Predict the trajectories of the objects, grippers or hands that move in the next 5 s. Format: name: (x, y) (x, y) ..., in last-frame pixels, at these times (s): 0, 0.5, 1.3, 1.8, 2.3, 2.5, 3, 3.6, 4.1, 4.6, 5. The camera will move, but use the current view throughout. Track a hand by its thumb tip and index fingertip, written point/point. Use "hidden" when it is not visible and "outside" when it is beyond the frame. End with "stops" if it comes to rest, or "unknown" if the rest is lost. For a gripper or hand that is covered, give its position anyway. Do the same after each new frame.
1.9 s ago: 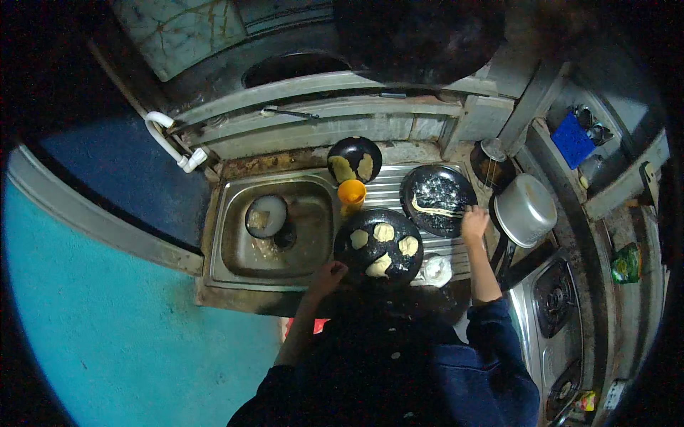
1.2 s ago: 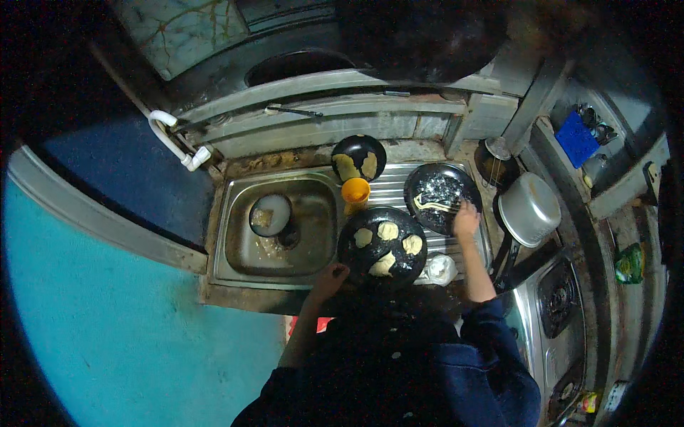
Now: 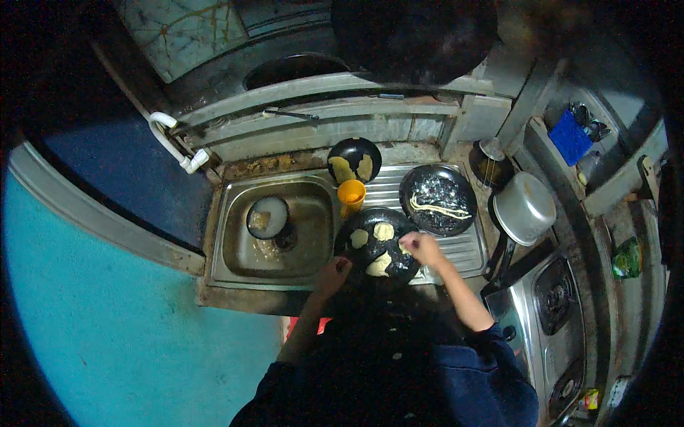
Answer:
small piece of dough: hidden hidden hidden (405, 243) (385, 274) (380, 278) (378, 279) (372, 272) (369, 272) (368, 280) (375, 274)
left hand: (349, 267)/(346, 262) (381, 274)/(378, 257) (381, 272)/(383, 265) (384, 274)/(382, 260) (376, 278)/(380, 274) (374, 279)/(376, 274) (371, 277)/(373, 277) (364, 274)/(368, 271) (363, 270)/(366, 266) (364, 278)/(364, 276) (369, 276)/(369, 271)
right hand: (404, 246)/(404, 242) (391, 265)/(387, 261) (390, 276)/(395, 272) (409, 250)/(406, 247) (383, 277)/(386, 269) (382, 281)/(385, 276) (377, 284)/(377, 274) (377, 278)/(376, 268) (375, 274)/(374, 270) (369, 289)/(364, 283) (376, 284)/(372, 287)

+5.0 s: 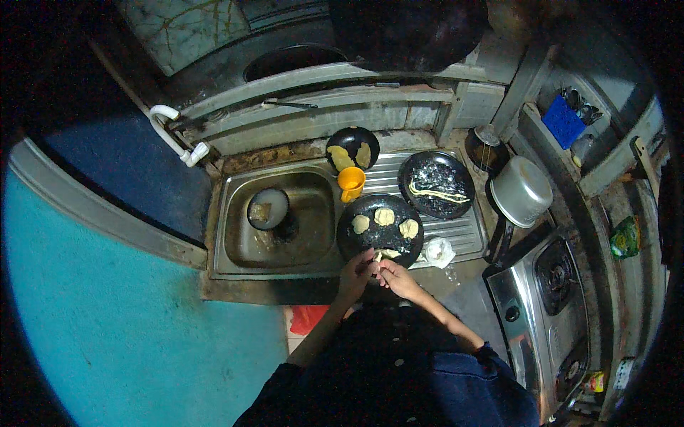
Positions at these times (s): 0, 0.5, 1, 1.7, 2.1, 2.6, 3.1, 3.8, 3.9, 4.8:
small piece of dough: (378, 259) (376, 267) (381, 268) (385, 265) (378, 266) (368, 270) (382, 271) (381, 272) stops
left hand: (373, 262)/(372, 257) (374, 265)/(373, 263) (379, 266)/(377, 258) (380, 263)/(379, 259) (369, 259)/(367, 267) (368, 258)/(361, 268) (374, 269)/(372, 264) (377, 268)/(380, 259) (375, 270)/(377, 263) (371, 271)/(374, 265)
right hand: (380, 270)/(375, 273) (383, 268)/(376, 268) (386, 266)/(381, 268) (390, 268)/(389, 267) (383, 268)/(383, 267) (372, 278)/(370, 274) (382, 262)/(379, 275) (385, 269)/(382, 280) (381, 272)/(377, 281) (377, 275)/(375, 276)

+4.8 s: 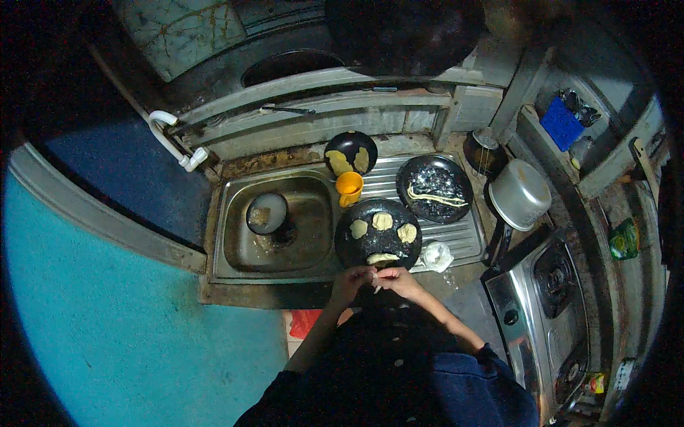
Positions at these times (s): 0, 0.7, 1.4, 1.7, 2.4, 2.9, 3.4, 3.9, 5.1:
left hand: (369, 276)/(372, 270) (366, 267)/(366, 256) (367, 276)/(368, 268) (363, 275)/(361, 271) (368, 274)/(371, 271) (363, 270)/(365, 266) (364, 274)/(365, 267) (365, 273)/(367, 270) (371, 274)/(374, 264)

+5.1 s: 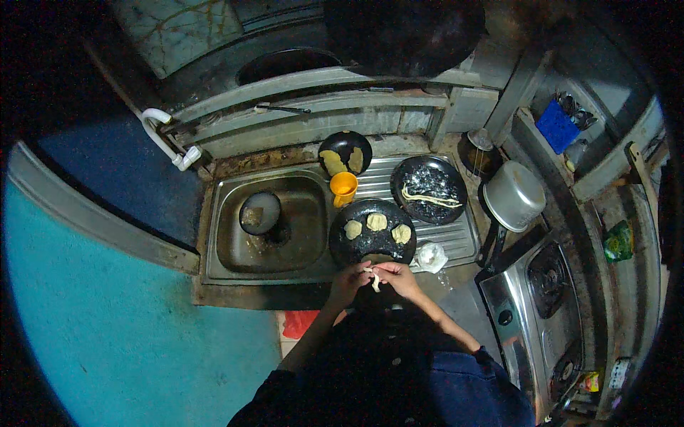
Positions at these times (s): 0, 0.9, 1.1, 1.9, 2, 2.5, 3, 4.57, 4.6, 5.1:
left hand: (366, 274)/(369, 265) (356, 268)/(357, 268) (371, 276)/(367, 265) (354, 265)/(360, 262) (357, 264)/(356, 258) (372, 281)/(370, 273) (362, 272)/(363, 262) (364, 279)/(364, 274) stops

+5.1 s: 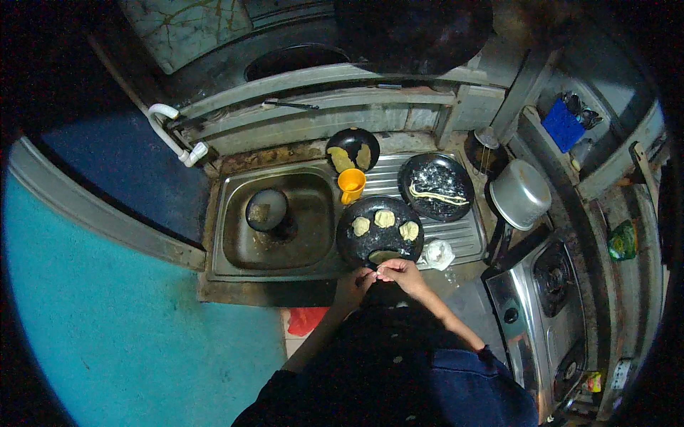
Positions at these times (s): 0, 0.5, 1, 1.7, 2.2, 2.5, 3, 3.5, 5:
small piece of dough: (376, 273) (376, 274) (379, 273) (384, 269) (387, 264) (386, 266) (382, 265) (383, 259) (371, 271)
left hand: (373, 275)/(373, 274) (378, 277)/(376, 273) (377, 277)/(377, 272) (379, 269)/(383, 272) (379, 267)/(384, 272) (374, 269)/(379, 275) (362, 266)/(371, 282) (354, 264)/(367, 280) (359, 264)/(361, 266)
right hand: (382, 269)/(379, 269) (387, 268)/(384, 266) (385, 275)/(383, 271) (391, 270)/(391, 265) (402, 261)/(402, 259) (406, 257)/(405, 253) (402, 259)/(403, 255) (406, 250)/(403, 246) (383, 282)/(378, 283)

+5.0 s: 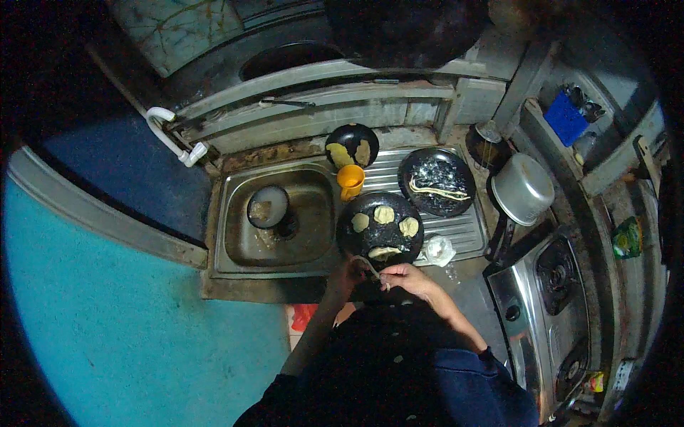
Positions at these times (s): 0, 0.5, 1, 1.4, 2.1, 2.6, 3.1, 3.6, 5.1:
small piece of dough: (371, 268) (388, 271) (378, 267) (377, 268) (373, 269) (370, 264) (377, 270) (378, 274) (370, 271)
left hand: (359, 260)/(361, 263) (389, 287)/(388, 280) (382, 276)/(381, 267) (380, 278)/(380, 270) (372, 268)/(374, 268) (374, 266)/(376, 264) (368, 264)/(371, 261) (372, 269)/(372, 266) (367, 267)/(364, 271)
right hand: (382, 279)/(378, 279) (391, 268)/(384, 271) (384, 273)/(381, 273) (382, 278)/(379, 279) (384, 280)/(382, 279) (382, 275)/(381, 277) (378, 270)/(374, 275) (379, 270)/(373, 279) (375, 274)/(373, 273)

